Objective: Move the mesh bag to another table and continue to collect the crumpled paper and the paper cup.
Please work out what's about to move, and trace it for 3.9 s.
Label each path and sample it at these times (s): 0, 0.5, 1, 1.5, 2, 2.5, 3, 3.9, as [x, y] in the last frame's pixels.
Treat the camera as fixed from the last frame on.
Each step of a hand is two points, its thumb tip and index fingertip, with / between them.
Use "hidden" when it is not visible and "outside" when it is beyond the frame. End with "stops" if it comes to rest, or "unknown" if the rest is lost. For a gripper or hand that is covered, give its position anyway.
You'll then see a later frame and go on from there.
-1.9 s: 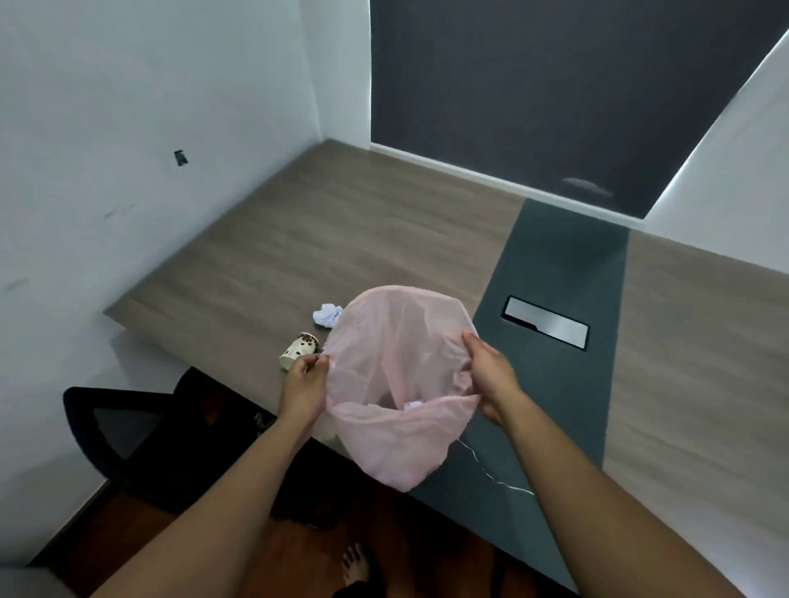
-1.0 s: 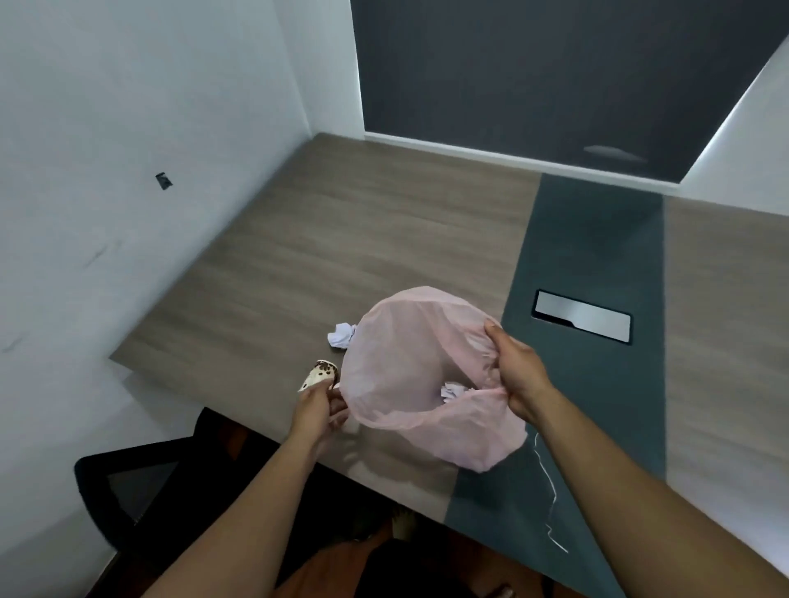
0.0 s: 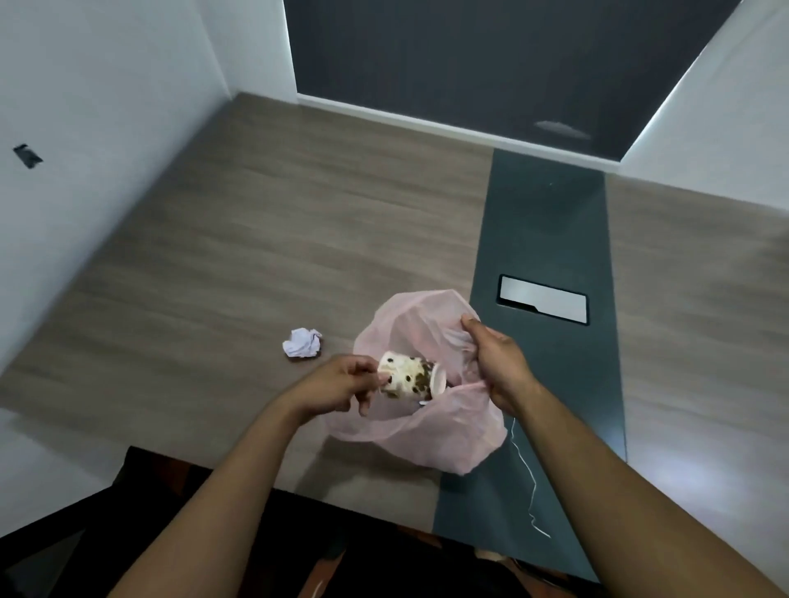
pink mesh bag: [425, 388] [421, 380] [408, 389] [406, 389] [409, 377] [387, 343] [379, 350] [376, 364]
patterned paper cup: [411, 376] [423, 397] [403, 400] [402, 400] [388, 391] [376, 363] [370, 367] [367, 372]
crumpled white paper: [309, 396] [309, 396] [314, 378] [323, 360] [407, 354] [382, 336] [365, 338] [369, 350]
crumpled white paper ball: [302, 343] [302, 343] [302, 343] [302, 343] [302, 343] [302, 343] [307, 343] [324, 320]
left hand: [384, 379]/[377, 390] [410, 388]/[405, 408] [316, 382]/[310, 388] [313, 397]/[313, 392] [377, 367]/[382, 364] [379, 343]/[375, 362] [299, 328]/[300, 321] [313, 325]/[325, 307]
right hand: [462, 319]/[451, 331] [466, 322]/[454, 337] [471, 327]/[458, 339] [465, 329]/[453, 342] [449, 299]/[435, 312] [424, 279]/[412, 293] [428, 290]/[413, 301] [423, 310]/[411, 320]

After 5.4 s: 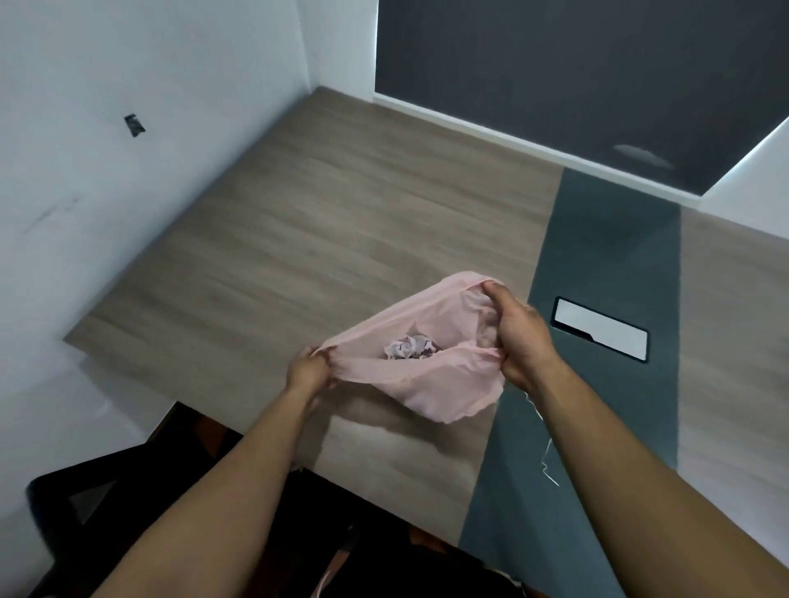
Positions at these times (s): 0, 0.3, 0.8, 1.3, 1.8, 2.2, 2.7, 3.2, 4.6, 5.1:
pink mesh bag: [425, 350] [396, 328] [374, 347] [361, 357] [364, 362] [364, 362] [364, 362] [364, 362] [364, 362] [350, 358]
patterned paper cup: hidden hidden [323, 349] [317, 372] [313, 400] hidden hidden hidden hidden [311, 366]
crumpled white paper ball: [408, 348] [361, 318] hidden hidden hidden hidden hidden hidden hidden hidden
black mesh-back office chair: [123, 506] [123, 506] [123, 506] [123, 506] [123, 506] [123, 506] [152, 597] outside outside outside
left hand: [330, 356]/[339, 353] [300, 296]/[306, 292] [273, 322]/[286, 322] [255, 361]/[260, 371] [209, 524]/[229, 510] outside/[186, 589] outside/[177, 557] outside [145, 591]/[171, 589] [313, 369]/[330, 393]
right hand: [484, 287]/[475, 300] [490, 282]/[474, 290] [468, 326]/[455, 333] [476, 372]/[458, 373] [454, 509]/[438, 504] outside outside/[218, 593] outside [247, 504]/[258, 512] [358, 340]/[367, 298]

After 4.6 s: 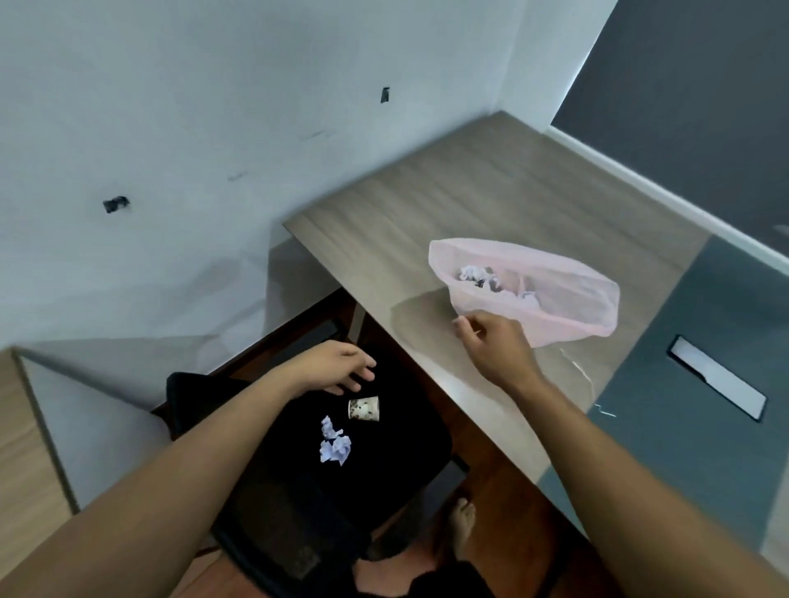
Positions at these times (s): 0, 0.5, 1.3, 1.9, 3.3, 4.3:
pink mesh bag: [524, 291] [512, 289] [403, 325] [408, 438] [400, 462] [395, 449]
patterned paper cup: hidden [484, 281] [398, 329] [395, 414] [382, 426] [382, 421]
crumpled white paper wad: [335, 450] [335, 450] [335, 450] hidden [332, 437] [382, 449]
left hand: [367, 356]/[375, 367] [499, 275]/[496, 303] [333, 303]/[347, 319] [346, 408]/[337, 436] [327, 443]/[323, 451] [358, 396]/[361, 418]
right hand: [460, 321]/[459, 334] [537, 268]/[549, 244] [446, 277]/[461, 300] [452, 396]/[457, 435] [436, 426]/[428, 438] [426, 416]/[417, 427]

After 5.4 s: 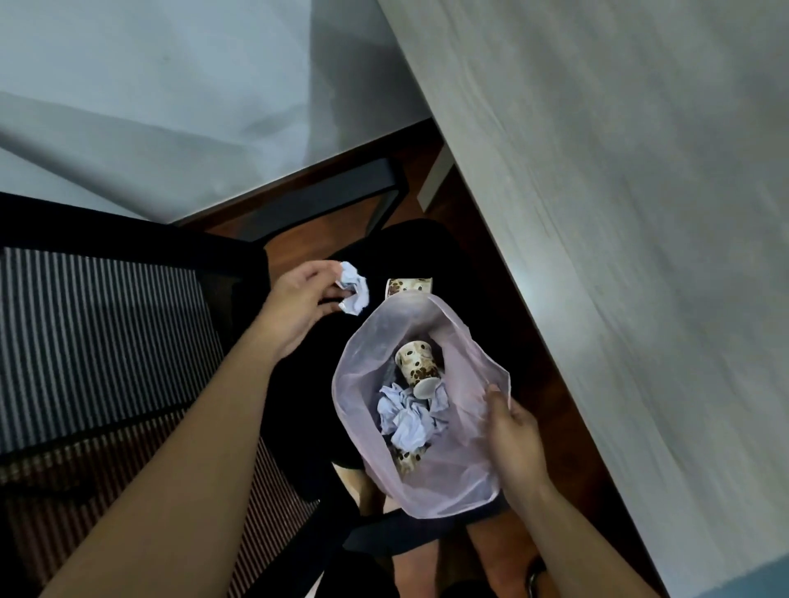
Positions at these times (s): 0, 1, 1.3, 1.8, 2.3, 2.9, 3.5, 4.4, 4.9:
pink mesh bag: [419, 407] [427, 407] [430, 410] [412, 386] [419, 402] [407, 406] [701, 280] outside outside
patterned paper cup: [419, 367] [423, 364] [425, 364] [423, 349] [424, 368] hidden hidden hidden hidden
crumpled white paper wad: [404, 414] [413, 419] [416, 417] [411, 429] hidden hidden hidden hidden hidden
small crumpled white paper: [353, 289] [388, 395] [392, 394] hidden hidden hidden hidden hidden hidden
patterned paper cup: [408, 289] [415, 278] [417, 276] [431, 384] [404, 397] [357, 381] [596, 220] [759, 103] [771, 82]
left hand: [340, 272]/[346, 272] [440, 279]/[383, 262] [427, 273]/[389, 263] [425, 371]/[423, 360] [380, 357]/[320, 313] [269, 307]/[249, 398] unknown
right hand: [491, 393]/[472, 406] [486, 386]/[474, 399] [497, 382]/[481, 393] [485, 370]/[467, 379] [494, 404]/[473, 422] [581, 414]/[555, 484] unknown

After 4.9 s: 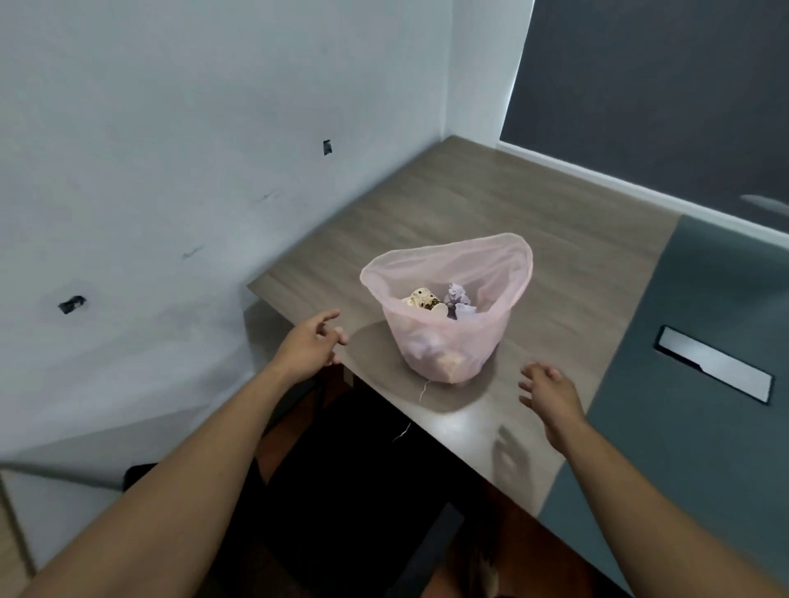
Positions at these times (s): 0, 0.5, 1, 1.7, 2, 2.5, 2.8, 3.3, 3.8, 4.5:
black mesh-back office chair: [327, 506] [327, 506] [247, 552] [275, 518] [301, 483] [329, 439] [350, 419] [360, 408] [357, 403] [385, 427]
left hand: [336, 329]/[335, 313] [226, 464]/[240, 460] [176, 536]/[182, 538] [195, 500]/[201, 509] [233, 459]/[234, 471] [287, 407]/[283, 418] [315, 385]/[310, 395] [327, 374]/[323, 384] [332, 377]/[330, 388] [400, 294]/[399, 306]
right hand: [529, 364]/[526, 364] [405, 508]/[398, 502] outside/[199, 593] outside/[253, 546] [238, 548]/[285, 505] [302, 475]/[335, 449] [329, 446]/[357, 425] [344, 432]/[369, 414] [330, 423]/[367, 415] [527, 228]/[527, 257]

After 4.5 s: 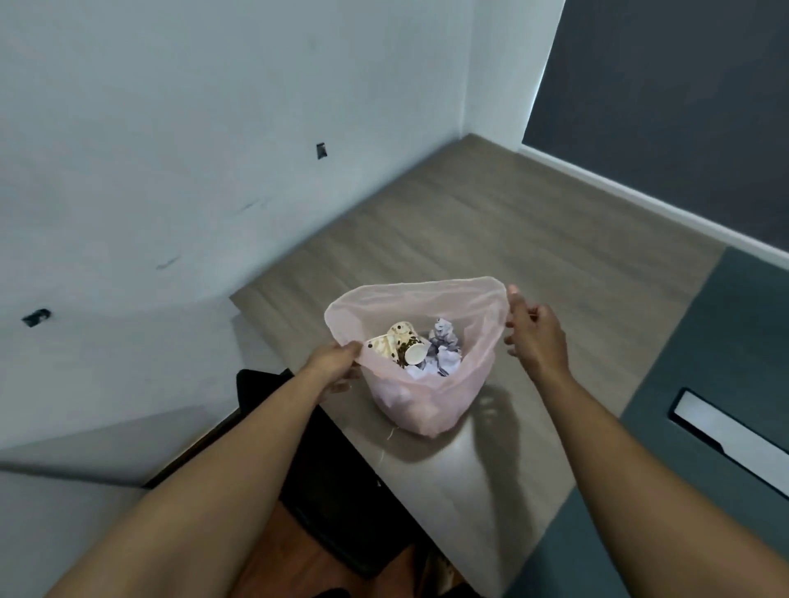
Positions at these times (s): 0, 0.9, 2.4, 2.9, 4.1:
pink mesh bag: [422, 351] [232, 326] outside outside outside
patterned paper cup: [383, 348] hidden hidden hidden outside
left hand: [362, 343]/[362, 355] [86, 373]/[100, 370] unknown
right hand: [510, 288]/[510, 318] [285, 227]/[276, 248] outside outside outside

